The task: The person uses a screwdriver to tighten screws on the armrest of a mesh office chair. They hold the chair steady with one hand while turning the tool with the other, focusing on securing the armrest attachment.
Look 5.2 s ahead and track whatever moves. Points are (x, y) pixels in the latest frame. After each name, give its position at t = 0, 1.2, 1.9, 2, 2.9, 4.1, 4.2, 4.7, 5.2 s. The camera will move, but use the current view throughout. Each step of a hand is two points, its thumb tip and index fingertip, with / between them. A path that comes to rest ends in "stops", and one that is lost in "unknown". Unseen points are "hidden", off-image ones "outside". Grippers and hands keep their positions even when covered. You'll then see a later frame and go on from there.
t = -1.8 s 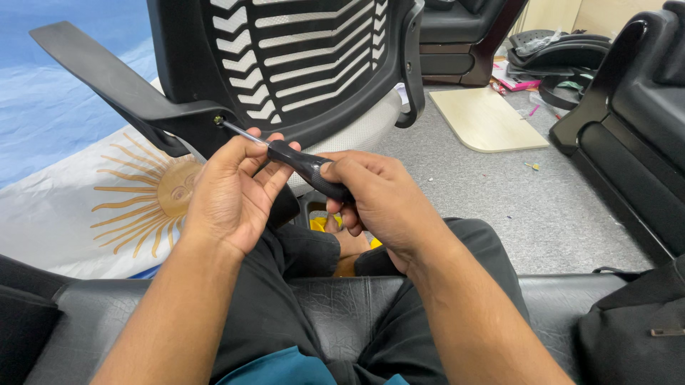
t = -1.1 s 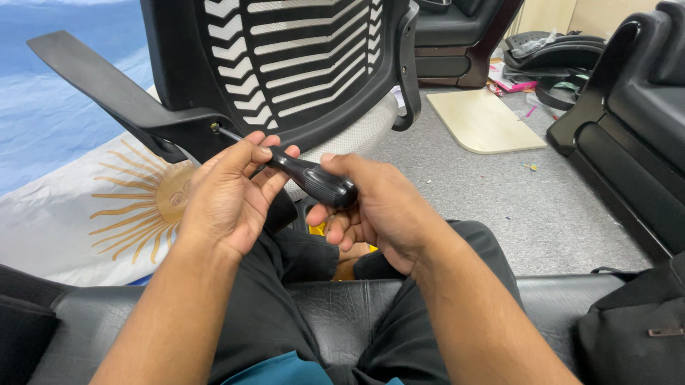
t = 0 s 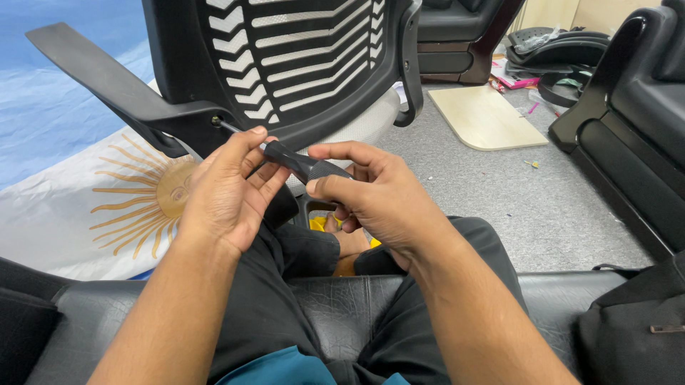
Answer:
black-handled screwdriver: (289, 159) (291, 159) (289, 158) (288, 161) (284, 167) (284, 171) (285, 169) (282, 176) (284, 169)
left hand: (259, 132)/(263, 135) (252, 136)/(253, 138) (264, 125)/(278, 147) (278, 131)/(286, 149) (277, 147)/(281, 160) (284, 162)/(287, 165) (279, 161)/(280, 163) (286, 150)/(294, 167) (280, 154)/(281, 149)
right hand: (313, 188)/(306, 160) (304, 208)/(316, 153) (311, 175)/(308, 144) (311, 196)/(313, 152) (304, 203)/(308, 172) (312, 165)/(314, 191) (347, 164)/(325, 191) (306, 211)/(313, 186) (329, 170)/(316, 197)

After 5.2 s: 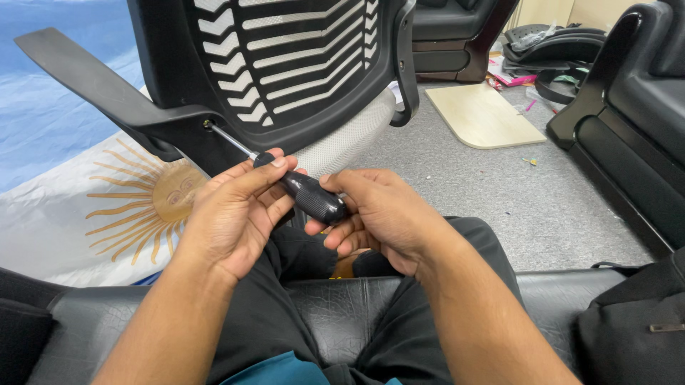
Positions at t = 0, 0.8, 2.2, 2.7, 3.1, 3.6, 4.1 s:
left hand: (277, 159)/(279, 154) (277, 167)/(276, 151) (271, 165)/(290, 163) (277, 166)/(285, 163) (270, 164)/(282, 162) (267, 168)/(272, 162) (275, 163)/(280, 178)
right hand: (327, 175)/(314, 202) (345, 168)/(316, 211) (317, 193)/(318, 200) (334, 167)/(321, 200) (317, 188)/(322, 196) (343, 163)/(326, 197) (310, 199)/(314, 193)

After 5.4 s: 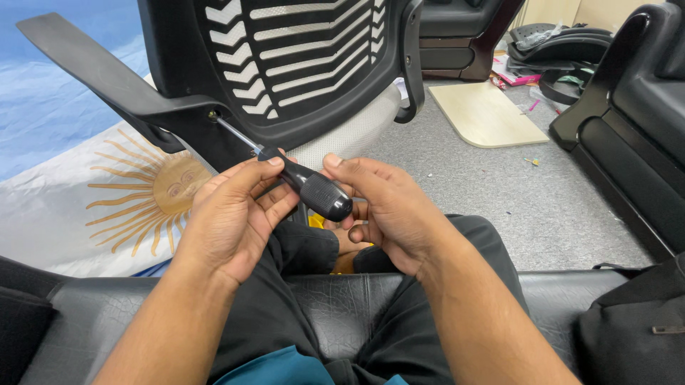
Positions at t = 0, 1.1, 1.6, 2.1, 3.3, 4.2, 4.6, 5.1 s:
left hand: (272, 161)/(283, 160) (275, 160)/(280, 156) (267, 168)/(281, 158) (283, 168)/(288, 169) (282, 155)/(296, 161) (279, 160)/(284, 161) (274, 164)/(287, 155) (287, 165)/(290, 167)
right hand: (331, 159)/(321, 187) (314, 186)/(327, 179) (321, 186)/(325, 193) (319, 179)/(329, 185) (343, 157)/(330, 191) (311, 183)/(324, 170) (330, 174)/(324, 188) (312, 209)/(328, 171)

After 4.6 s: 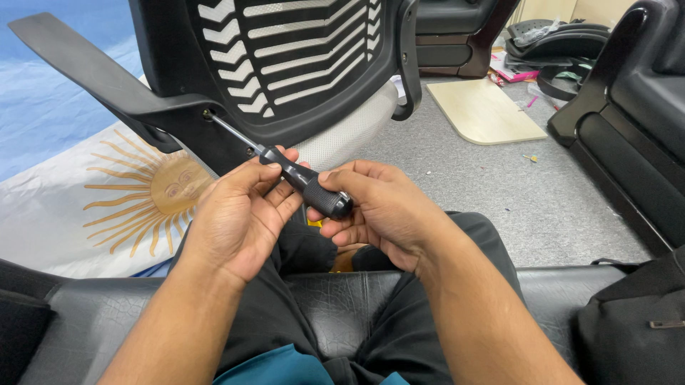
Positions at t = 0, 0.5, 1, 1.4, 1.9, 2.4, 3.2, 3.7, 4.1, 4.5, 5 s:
left hand: (271, 163)/(283, 153) (284, 163)/(287, 166) (276, 166)/(279, 164) (285, 159)/(293, 164) (271, 164)/(288, 157) (280, 157)/(288, 161) (280, 157)/(286, 163) (275, 166)/(281, 155) (282, 159)/(292, 167) (281, 166)/(288, 153) (278, 156)/(289, 160)
right hand: (327, 172)/(321, 186) (309, 207)/(325, 169) (329, 168)/(317, 190) (307, 208)/(323, 173) (335, 167)/(316, 192) (310, 196)/(325, 169) (308, 197)/(322, 174) (335, 169)/(316, 193) (315, 191)/(323, 177) (340, 164)/(326, 188) (320, 187)/(325, 177)

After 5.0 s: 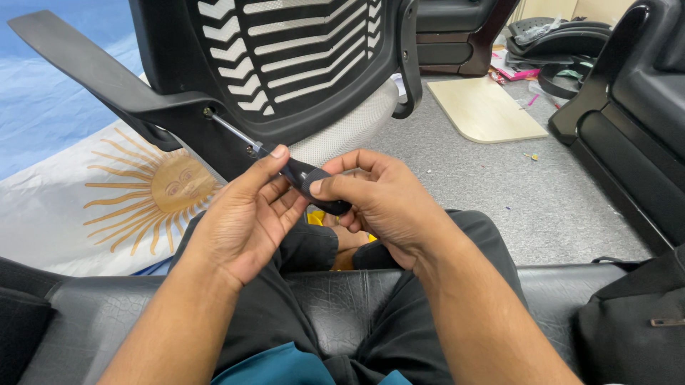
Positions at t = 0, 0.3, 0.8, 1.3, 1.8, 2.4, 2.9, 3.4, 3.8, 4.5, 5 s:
right hand: (321, 185)/(325, 175) (315, 164)/(321, 188) (320, 173)/(323, 184) (312, 173)/(318, 197) (322, 186)/(319, 197) (309, 199)/(322, 174) (327, 177)/(321, 187) (310, 205)/(325, 171) (326, 176)/(322, 185) (318, 163)/(318, 187) (316, 191)/(325, 168)

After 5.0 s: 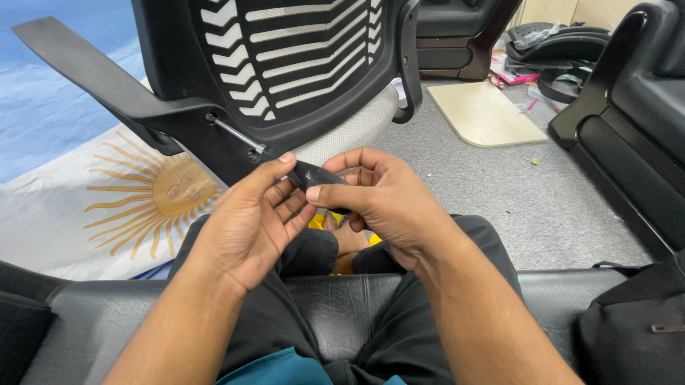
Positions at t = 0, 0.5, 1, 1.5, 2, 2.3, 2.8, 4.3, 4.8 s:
black-handled screwdriver: (287, 168) (282, 169) (284, 168) (281, 170) (261, 167) (249, 170) (209, 191) (211, 196) (205, 196)
left hand: (286, 163)/(294, 166) (297, 176)/(298, 180) (299, 184)/(298, 189) (294, 179)/(290, 176) (269, 171)/(274, 171) (261, 157)/(256, 170) (221, 167)/(233, 181) (210, 206)/(233, 207) (196, 200)/(216, 194)
right hand: (315, 195)/(325, 172) (305, 214)/(318, 174) (334, 174)/(322, 185) (306, 206)/(317, 181) (303, 191)/(300, 192) (278, 215)/(290, 193) (244, 199)/(234, 222) (229, 226)/(241, 226) (246, 216)/(222, 237)

